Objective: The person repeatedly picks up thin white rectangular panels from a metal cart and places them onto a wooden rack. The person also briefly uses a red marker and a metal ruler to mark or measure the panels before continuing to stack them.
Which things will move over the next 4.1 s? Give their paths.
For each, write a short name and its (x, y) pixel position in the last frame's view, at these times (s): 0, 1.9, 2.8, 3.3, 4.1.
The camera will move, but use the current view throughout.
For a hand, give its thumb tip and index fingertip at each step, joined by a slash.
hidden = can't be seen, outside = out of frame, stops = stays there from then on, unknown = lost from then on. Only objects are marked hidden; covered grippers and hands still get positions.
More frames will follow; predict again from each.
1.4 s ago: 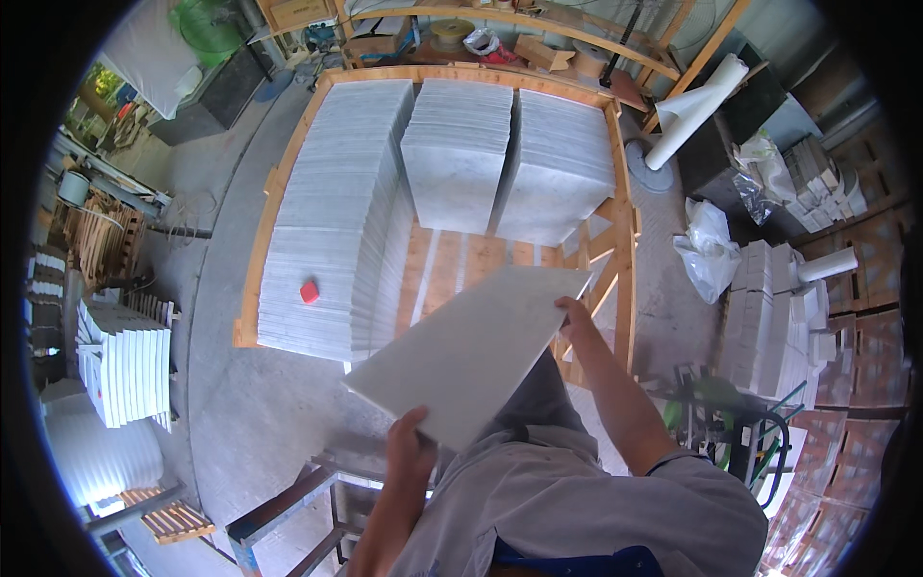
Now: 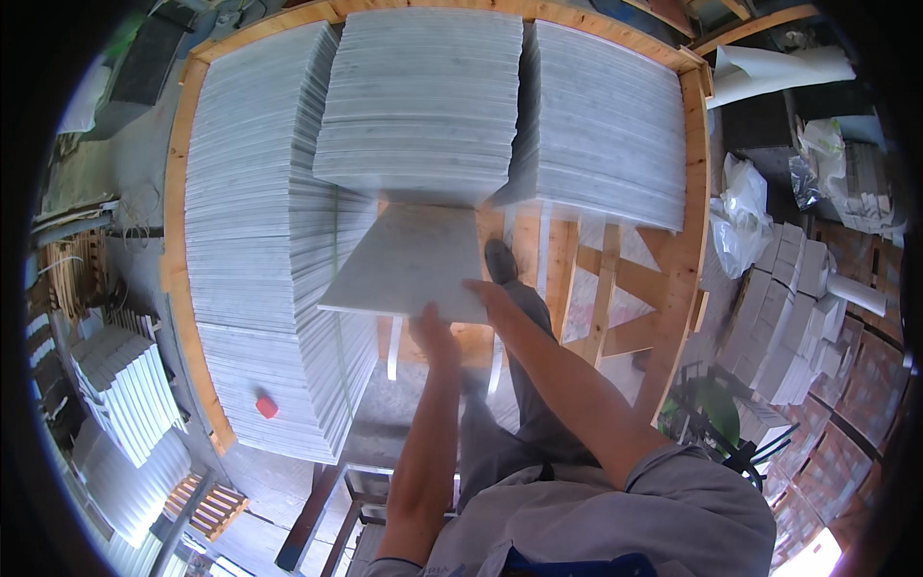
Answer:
white rectangular stone panel: (414, 264) (408, 187) (406, 191) (413, 191) (428, 192)
left hand: (432, 304)/(427, 297) (339, 194)/(364, 197) (314, 169)/(319, 167) (320, 171)/(328, 176) (404, 483)/(408, 487)
right hand: (464, 281)/(457, 286) (549, 299)/(536, 306) (517, 274)/(516, 278) (518, 291)/(518, 285) (628, 416)/(646, 407)

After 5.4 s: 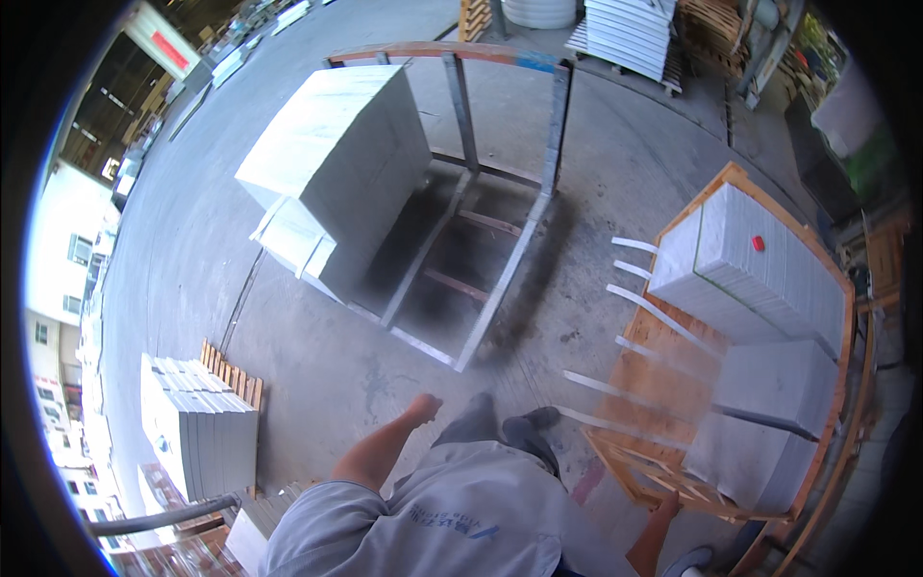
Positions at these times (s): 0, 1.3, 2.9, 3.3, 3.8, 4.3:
left hand: (439, 406)/(437, 411) (306, 413)/(314, 417) (249, 178)/(253, 185) (247, 181)/(251, 188) (240, 187)/(245, 193) (243, 193)/(242, 200)
right hand: (677, 490)/(672, 497) (419, 315)/(420, 322) (311, 201)/(326, 213) (307, 204)/(322, 217) (313, 216)/(319, 227) (315, 224)/(317, 229)

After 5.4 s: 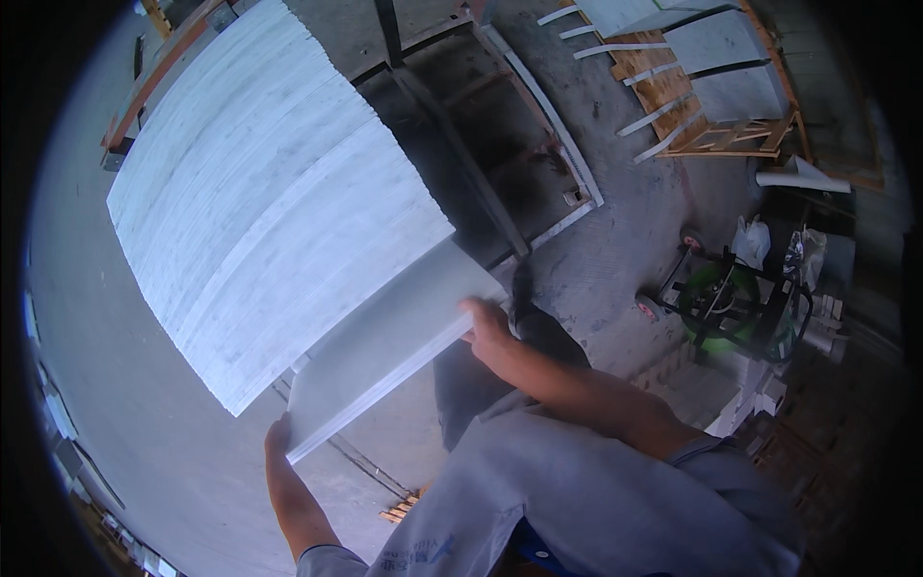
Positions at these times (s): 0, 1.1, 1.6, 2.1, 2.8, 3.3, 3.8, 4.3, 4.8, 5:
small bunch of white stone panels: (389, 343) (617, 300) (661, 256) (685, 206) (677, 120) (674, 82) (661, 86) (660, 85) (697, 76) (713, 77)
left hand: (285, 411)/(285, 424) (486, 349)/(475, 359) (535, 243)/(527, 255) (606, 206)/(586, 214) (602, 124)/(586, 136) (605, 68)/(595, 79) (612, 75)/(606, 87) (619, 74)/(614, 85) (684, 63)/(684, 73) (700, 59)/(701, 72)
right hand: (464, 300)/(465, 301) (696, 283)/(690, 279) (735, 275)/(732, 272) (732, 217)/(730, 212) (723, 119)/(717, 118) (718, 87)/(713, 91) (693, 85)/(689, 90) (685, 80)/(684, 88) (708, 68)/(703, 75) (723, 71)/(720, 74)

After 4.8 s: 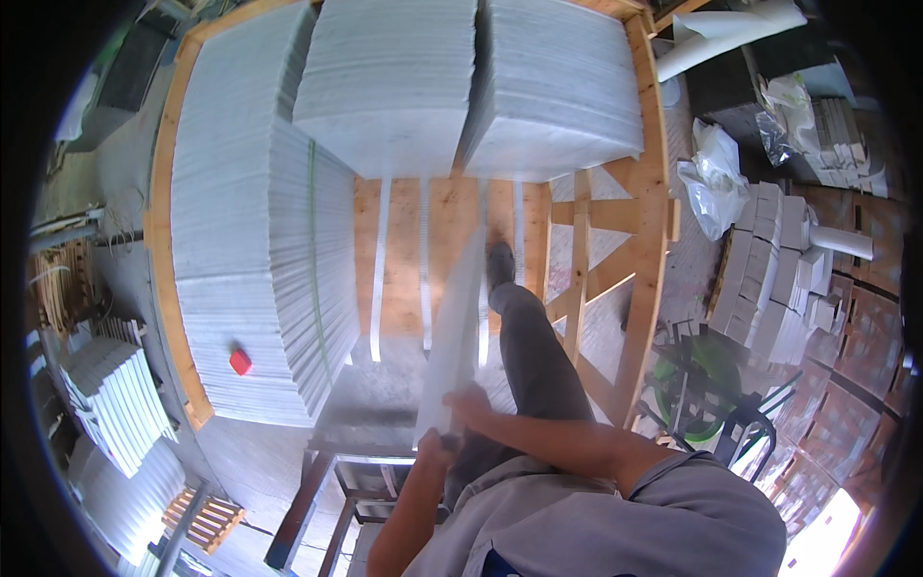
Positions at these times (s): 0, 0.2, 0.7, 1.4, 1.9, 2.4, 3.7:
small bunch of white stone panels: (454, 343) (467, 307) (493, 270) (487, 266) (494, 252) (537, 217) (553, 195)
left hand: (429, 427)/(442, 424) (428, 418)/(449, 417) (477, 359)/(479, 362) (471, 359)/(477, 360) (454, 321)/(463, 330) (453, 226)/(452, 251) (477, 171)/(486, 190)
right hand: (446, 398)/(455, 394) (461, 353)/(464, 349) (507, 234)/(505, 237) (515, 239)/(524, 245) (536, 236)/(536, 244) (589, 222)/(586, 229) (615, 196)/(608, 202)

